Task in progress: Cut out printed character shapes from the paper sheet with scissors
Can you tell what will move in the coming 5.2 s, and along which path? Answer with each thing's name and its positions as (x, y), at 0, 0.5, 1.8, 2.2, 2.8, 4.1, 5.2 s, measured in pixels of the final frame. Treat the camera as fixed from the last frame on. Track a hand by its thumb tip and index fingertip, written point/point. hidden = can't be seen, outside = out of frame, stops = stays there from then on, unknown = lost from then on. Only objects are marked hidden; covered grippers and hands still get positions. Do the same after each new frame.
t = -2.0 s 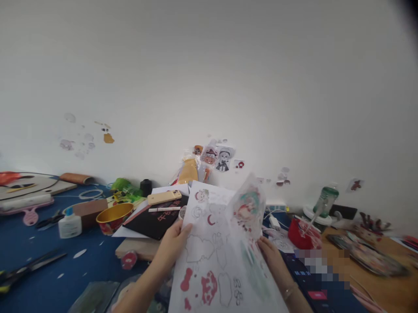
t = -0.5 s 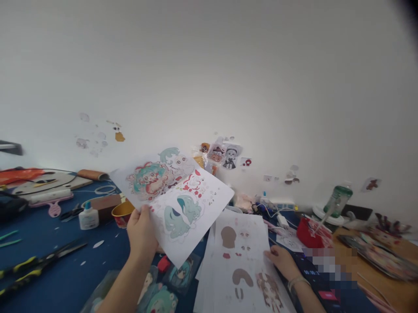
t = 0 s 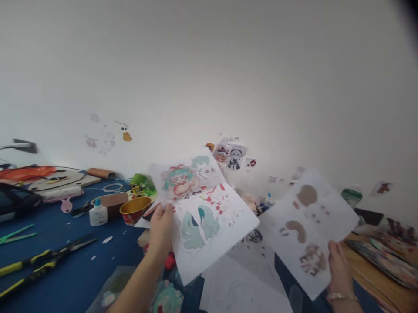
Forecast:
sheet printed with teal-haired character: (198, 210) (223, 248) hidden hidden hidden hidden hidden
sheet printed with brown character parts: (309, 231) (261, 255) (240, 259) (238, 265) stops
dark green cutout in clear sleeve: (114, 289) (114, 289) hidden (200, 261) (241, 256) hidden hidden
blue-haired character cutout in clear sleeve: (186, 269) (186, 269) (186, 269) (186, 269) (186, 269) (188, 267) (231, 261)
left hand: (175, 205)/(176, 205) (216, 228)/(220, 227) unknown
right hand: (327, 238)/(321, 234) (277, 237)/(275, 236) (269, 256)/(266, 252) (253, 252)/(246, 255) (245, 253)/(247, 258) (253, 252)/(247, 252) (238, 252)/(235, 261)

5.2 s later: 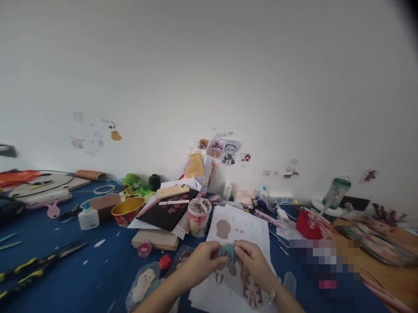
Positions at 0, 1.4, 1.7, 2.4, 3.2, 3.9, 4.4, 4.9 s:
blue-haired character cutout in clear sleeve: (227, 256) (232, 246) (233, 247) (221, 264) (233, 250) (236, 245) (235, 251) (239, 241)
dark-haired character cutout in clear sleeve: (183, 257) (183, 257) (186, 268) (209, 256) (219, 249) (221, 246) (219, 251) (226, 241)
small round pink cutout in clear sleeve: (144, 249) (144, 249) (144, 249) (144, 249) hidden hidden (197, 240) (166, 212)
left hand: (226, 259)/(225, 258) (185, 259)/(190, 251) (186, 270)/(194, 254) (210, 236)/(212, 246) (160, 275)/(165, 264) (155, 252)/(146, 253) (203, 239)/(191, 239) (171, 208)/(171, 203)
right hand: (233, 246)/(231, 256) (236, 246)/(242, 256) (236, 246)/(243, 256) (228, 265)/(226, 274) (238, 247)/(236, 258) (239, 244)/(241, 253) (238, 246)/(237, 255) (244, 239)/(241, 244)

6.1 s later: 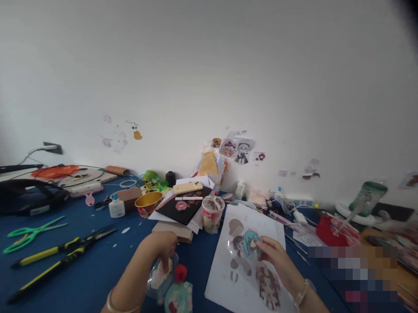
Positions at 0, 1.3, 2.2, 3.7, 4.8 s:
blue-haired character cutout in clear sleeve: (251, 243) (243, 244) (245, 248) stops
cream character cutout in clear sleeve: (160, 276) (228, 243) hidden hidden hidden
teal hair-shaped cutout: (165, 287) (165, 287) (166, 263) (235, 242) hidden
left hand: (167, 271)/(170, 259) (231, 237)/(229, 232) (173, 255)/(176, 251) (237, 248)/(231, 248) (234, 251)/(228, 226)
right hand: (255, 240)/(255, 248) (248, 243)/(243, 244) (247, 246)/(246, 237) (246, 245)/(248, 237) (252, 240)/(247, 234)

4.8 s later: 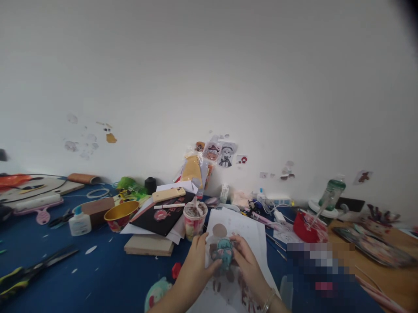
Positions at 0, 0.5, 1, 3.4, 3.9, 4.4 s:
blue-haired character cutout in clear sleeve: (225, 255) (220, 254) (220, 259) (229, 268) (226, 263) (226, 265)
left hand: (216, 259)/(211, 233) (222, 263)/(207, 234) (233, 276)/(221, 237) unknown
right hand: (233, 245)/(229, 240) (232, 243)/(226, 245) (233, 269)/(226, 246) (234, 254)/(230, 244) (231, 261)/(224, 245) (232, 255)/(226, 248)

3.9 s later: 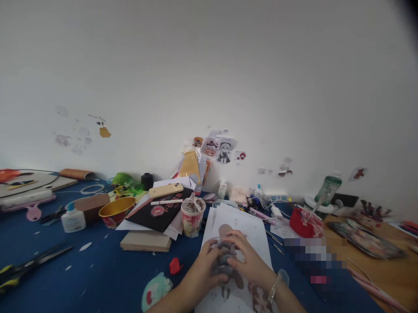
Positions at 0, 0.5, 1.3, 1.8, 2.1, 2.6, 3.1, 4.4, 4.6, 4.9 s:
small round pink cutout in clear sleeve: (157, 210) (157, 210) (157, 210) (157, 210) (157, 210) (157, 210) (157, 210) (189, 230) (220, 279) hidden
mint green cutout with red mouth: (156, 291) (156, 291) (156, 291) (160, 288) (163, 287) (221, 267) hidden hidden hidden hidden
left hand: (226, 281)/(226, 261) (220, 287)/(221, 278) (217, 274)/(218, 265) unknown
right hand: (229, 257)/(222, 241) (230, 251)/(224, 244) (231, 272)/(223, 247) (230, 264)/(220, 246) (230, 262)/(220, 243) (229, 260)/(221, 241) (231, 274)/(221, 247) (233, 268)/(221, 242) (233, 266)/(221, 240) (231, 271)/(220, 244)

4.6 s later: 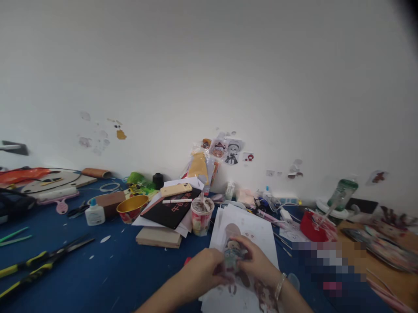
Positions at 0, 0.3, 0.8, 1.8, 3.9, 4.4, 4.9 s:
blue-haired character cutout in clear sleeve: (232, 256) (232, 257) (227, 257) (229, 259) (174, 204) stops
left hand: (226, 280)/(223, 277) (229, 273)/(220, 264) (235, 276)/(213, 230) (227, 284)/(218, 266) (179, 212)/(177, 205) (192, 263)/(197, 255) (178, 219)/(182, 214)
right hand: (242, 265)/(230, 240) (240, 271)/(228, 243) (234, 255)/(224, 243) (233, 250)/(228, 240) (248, 235)/(244, 227) (271, 241)/(274, 235) unknown

